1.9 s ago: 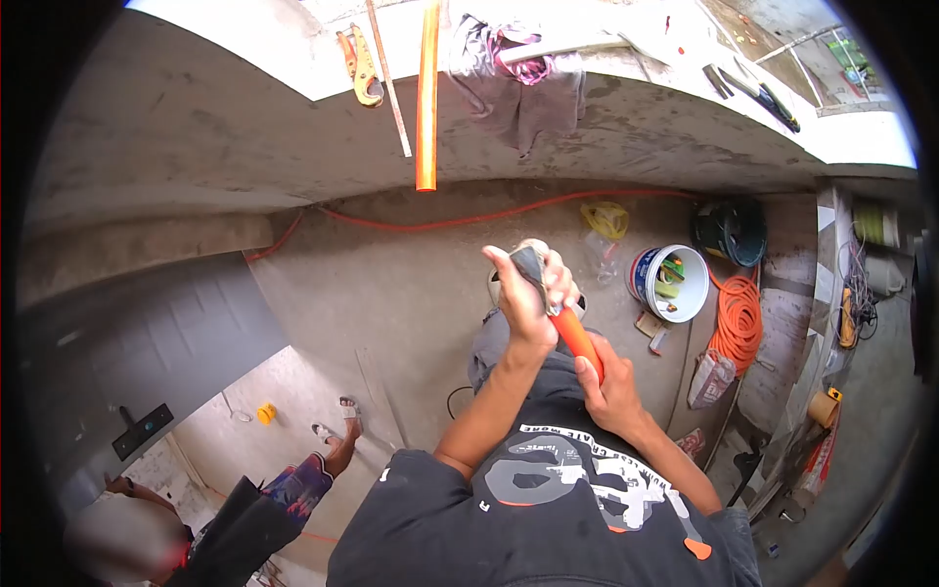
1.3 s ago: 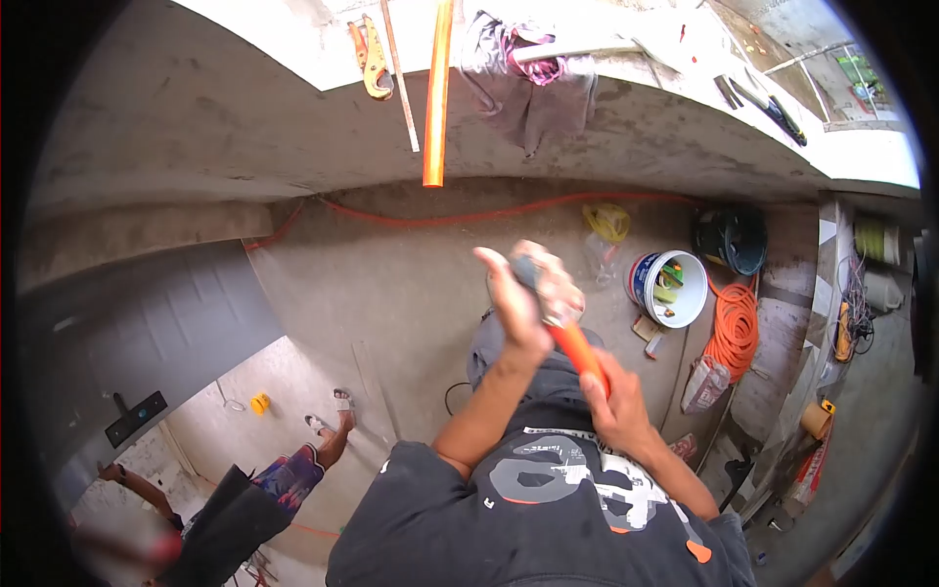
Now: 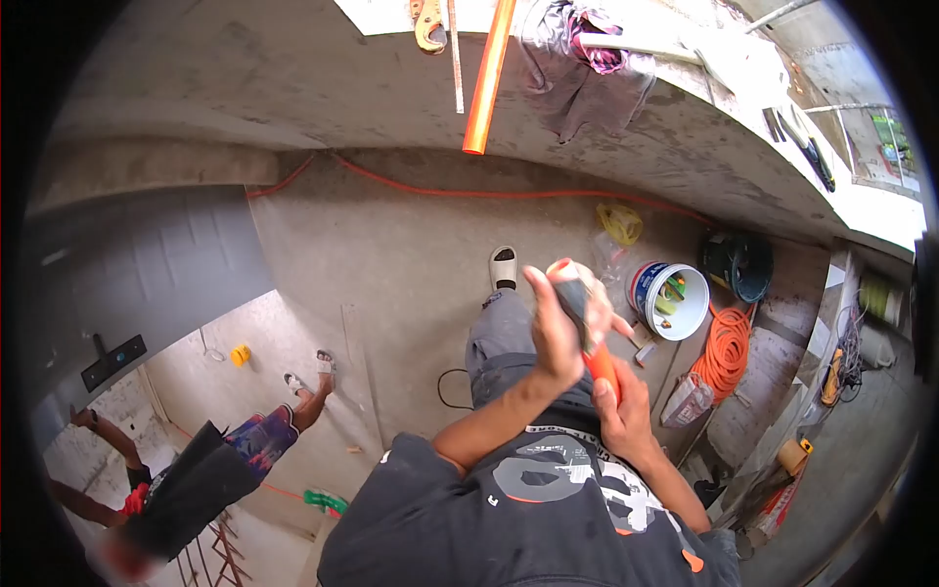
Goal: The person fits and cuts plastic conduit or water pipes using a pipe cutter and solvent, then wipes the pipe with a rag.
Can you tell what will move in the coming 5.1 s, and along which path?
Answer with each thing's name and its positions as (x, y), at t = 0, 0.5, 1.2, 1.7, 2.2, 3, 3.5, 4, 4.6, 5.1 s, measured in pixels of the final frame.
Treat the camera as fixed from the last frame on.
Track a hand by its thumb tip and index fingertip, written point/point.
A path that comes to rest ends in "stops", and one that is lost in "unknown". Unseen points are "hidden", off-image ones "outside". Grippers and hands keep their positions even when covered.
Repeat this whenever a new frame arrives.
short orange pipe: (594, 352) (573, 353) (563, 368) (577, 334) (623, 357) (773, 290) (826, 271) (840, 252) (774, 215) (783, 126)
dark gray sandpaper: (572, 302) (536, 290) (533, 330) (543, 280) (547, 60) (856, 208) (842, 187) stops
long orange pipe with elbow: (491, 66) (491, 66) (491, 66) (491, 66) (491, 66) (491, 66) (491, 66) (491, 66) (491, 66) outside
left hand: (494, 259)/(561, 274) (501, 276)/(572, 286) (513, 252)/(530, 308) (543, 194)/(560, 248) (505, 22)/(535, 42) (853, 208)/(848, 189) (837, 187)/(836, 167) (865, 195)/(852, 202) outside outside
right hand: (595, 388)/(594, 364) (590, 391)/(592, 364) (567, 390)/(561, 390) (582, 334)/(580, 336) (636, 371)/(610, 395) (767, 291)/(757, 296) (830, 282)/(814, 269) (839, 259)/(830, 255) (785, 233)/(759, 222) (792, 164)/(791, 131)

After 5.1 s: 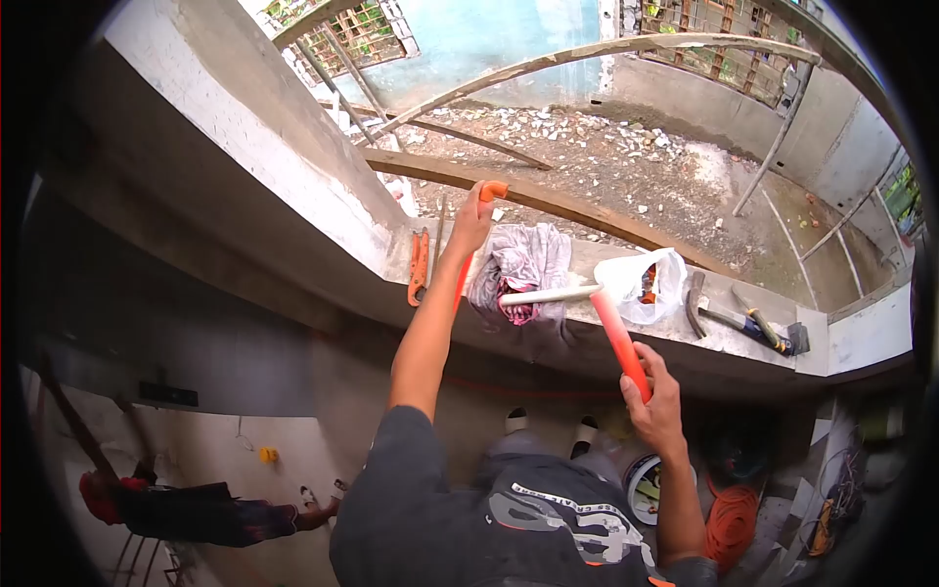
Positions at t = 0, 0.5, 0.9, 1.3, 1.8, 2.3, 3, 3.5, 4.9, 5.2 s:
short orange pipe: (624, 348) (565, 344) (566, 368) (578, 380) (554, 384) (526, 363) (506, 379) (498, 403) (395, 387) (321, 379)
long orange pipe with elbow: (464, 267) (465, 399) (457, 427) (465, 442) (465, 439) (445, 423) (431, 436) (443, 401) (367, 438) (340, 439)
left hand: (497, 205)/(491, 185) (478, 320)/(489, 302) (487, 357)/(491, 328) (490, 368)/(495, 344) (472, 367)/(490, 371) (433, 345)/(454, 367) (419, 366)/(436, 384) (414, 391)/(420, 406) (308, 377)/(351, 388) (279, 404)/(308, 404)
right hand: (626, 381)/(637, 348) (599, 380)/(592, 343) (615, 395)/(595, 364) (609, 404)/(593, 369) (585, 407)/(579, 371) (572, 360)/(577, 357) (550, 386)/(550, 372) (531, 408)/(536, 404) (415, 399)/(422, 377) (336, 363)/(350, 347)

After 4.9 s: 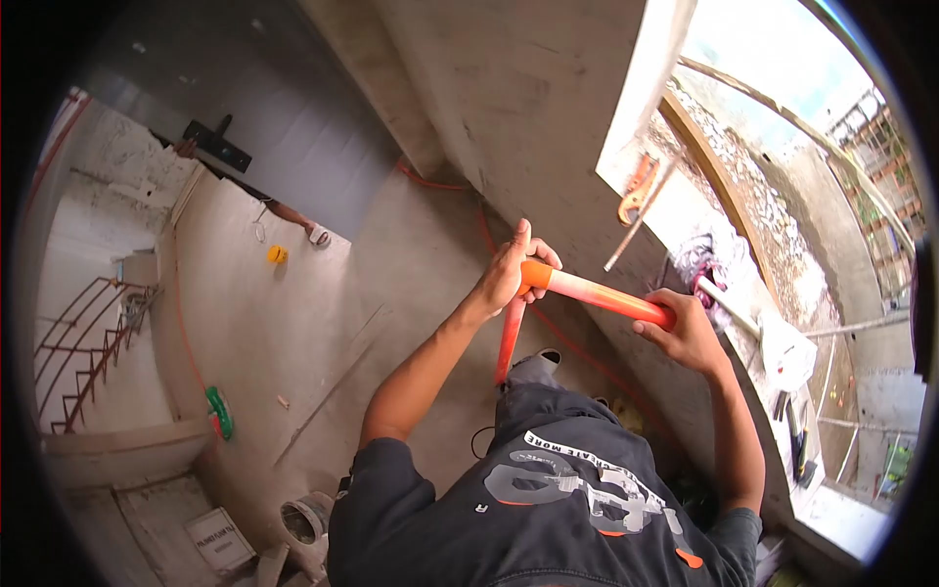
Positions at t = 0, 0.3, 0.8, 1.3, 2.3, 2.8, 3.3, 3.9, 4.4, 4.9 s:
short orange pipe: (613, 301) (579, 246) (573, 334) (626, 364) (165, 71) hidden (283, 33) (482, 116) (532, 195) (523, 298)
long orange pipe with elbow: (512, 326) (492, 316) (498, 385) (549, 404) (221, 53) outside (277, 95) (423, 169) (467, 255) (447, 357)
orange pipe cutter: (638, 188) (638, 188) (638, 188) (638, 188) (638, 188) (638, 188) (638, 188) (638, 188) (589, 230) (488, 359)
left hand: (521, 221)/(553, 266) (488, 236)/(513, 257) (524, 337)/(528, 340) (605, 362)/(598, 354) (167, 131)/(189, 82) (169, 16)/outside (212, 63)/(232, 54) (410, 140)/(425, 150) (481, 198)/(505, 231) (473, 315)/(488, 324)
right hand: (637, 331)/(648, 310) (624, 245)/(634, 237) (614, 337)/(635, 322) (641, 350)/(657, 358) (473, 195)/(481, 192) (447, 127)/(450, 126) (486, 178)/(495, 173) (635, 183)/(650, 191) (576, 241)/(606, 231) (514, 392)/(480, 368)

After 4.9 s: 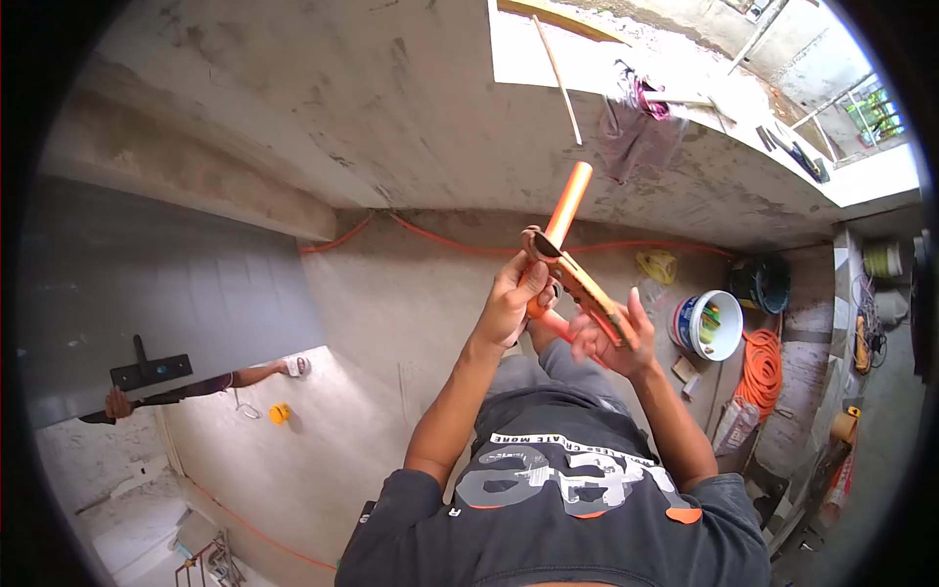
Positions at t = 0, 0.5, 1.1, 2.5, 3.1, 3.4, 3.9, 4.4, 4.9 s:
short orange pipe: (566, 208) (644, 248) (592, 255) (553, 318) (555, 314) (554, 317) stops
long orange pipe with elbow: (553, 321) (604, 322) (563, 290) (521, 347) (533, 345) (534, 353) (531, 356) (530, 356) (524, 353)
orange pipe cutter: (582, 289) (647, 315) (623, 280) (559, 347) (559, 345) (559, 352) (558, 354) (559, 353) (552, 350)
left hand: (541, 263)/(555, 260) (638, 311)/(626, 309) (601, 313)/(591, 285) (539, 338)/(535, 337) (545, 346)/(529, 337) (546, 355)/(528, 346) (542, 359)/(524, 350) (539, 359)/(523, 350) (533, 356)/(518, 346)
right hand: (627, 293)/(581, 305) (639, 344)/(624, 351) (618, 276)/(608, 276) (565, 362)/(545, 341) (566, 360)/(542, 340) (566, 367)/(542, 345) (564, 370)/(541, 347) (565, 368)/(540, 346) (556, 366)/(532, 343)

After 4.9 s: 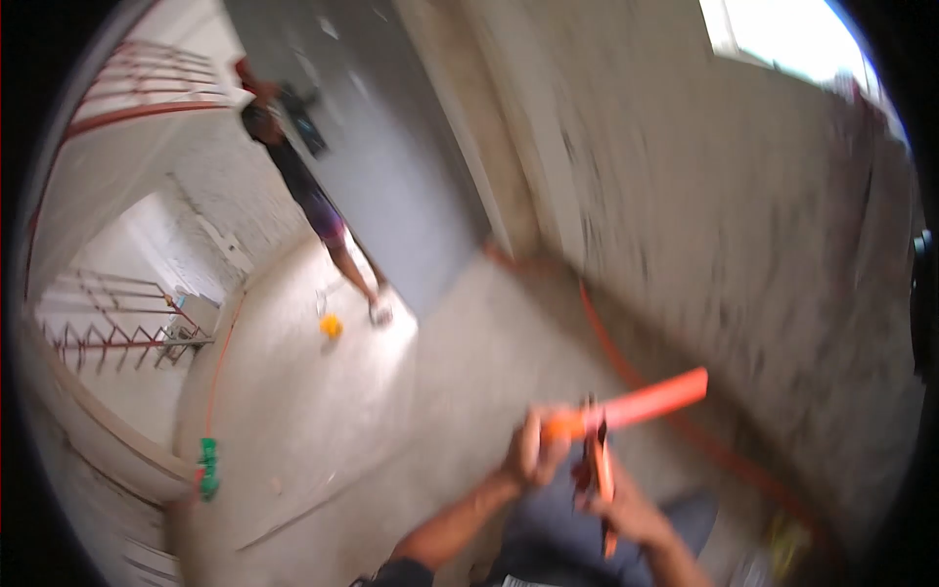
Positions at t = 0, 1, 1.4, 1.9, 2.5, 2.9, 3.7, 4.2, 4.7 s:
short orange pipe: (646, 404) (639, 399) (636, 404) (635, 399) (620, 365) (609, 328) (629, 318) (631, 320) (650, 332)
long orange pipe with elbow: (558, 426) (554, 429) (552, 429) (548, 424) (529, 404) (537, 398) (553, 407) (554, 413) (563, 409)
orange pipe cutter: (600, 470) (601, 468) (604, 468) (603, 463) (584, 435) (572, 411) (592, 404) (592, 405) (621, 413)
left hand: (565, 441)/(559, 411) (565, 436)/(558, 411) (557, 441)/(553, 411) (552, 439)/(549, 408) (549, 401)/(540, 380) (514, 356)/(522, 372) (527, 343)/(535, 362) (535, 349)/(547, 355) (558, 352)/(571, 359)
right hand: (578, 507)/(584, 439) (579, 505)/(582, 437) (582, 506)/(586, 436) (583, 502)/(586, 431) (567, 478)/(571, 403) (564, 450)/(562, 373) (571, 445)/(577, 361) (575, 450)/(577, 366) (600, 458)/(605, 372)

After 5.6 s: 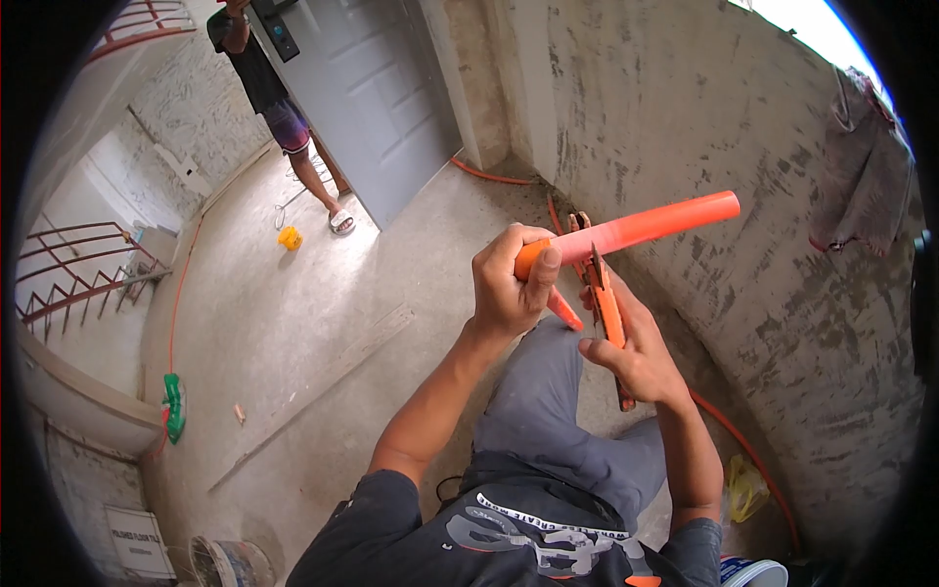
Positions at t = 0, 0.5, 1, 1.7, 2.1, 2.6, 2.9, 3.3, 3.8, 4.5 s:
short orange pipe: (646, 226) (647, 220) (650, 210) (630, 184) (624, 193) (662, 183) (653, 212) (650, 234) (632, 276) (608, 327)
long orange pipe with elbow: (552, 298) (551, 300) (569, 301) (578, 311) (559, 376) (614, 325) (618, 328) (621, 300) (615, 195) (536, 228)
orange pipe cutter: (606, 305) (613, 301) (616, 296) (601, 260) (602, 259) (641, 223) (629, 252) (623, 257) (612, 312) (587, 362)
left hand: (556, 252)/(547, 239) (552, 239)/(551, 235) (572, 249)/(562, 217) (533, 190)/(543, 225) (555, 205)/(571, 234) (614, 246)/(610, 218) (609, 229)/(604, 214) (603, 242)/(588, 248) (586, 274)/(574, 286) (561, 300)/(557, 315)
right hand: (589, 353)/(589, 266) (592, 344)/(593, 261) (597, 339)/(599, 251) (592, 296)/(592, 223) (597, 288)/(602, 225) (630, 243)/(634, 203) (617, 260)/(613, 251) (612, 273)/(611, 281) (601, 309)/(601, 314) (574, 371)/(571, 357)

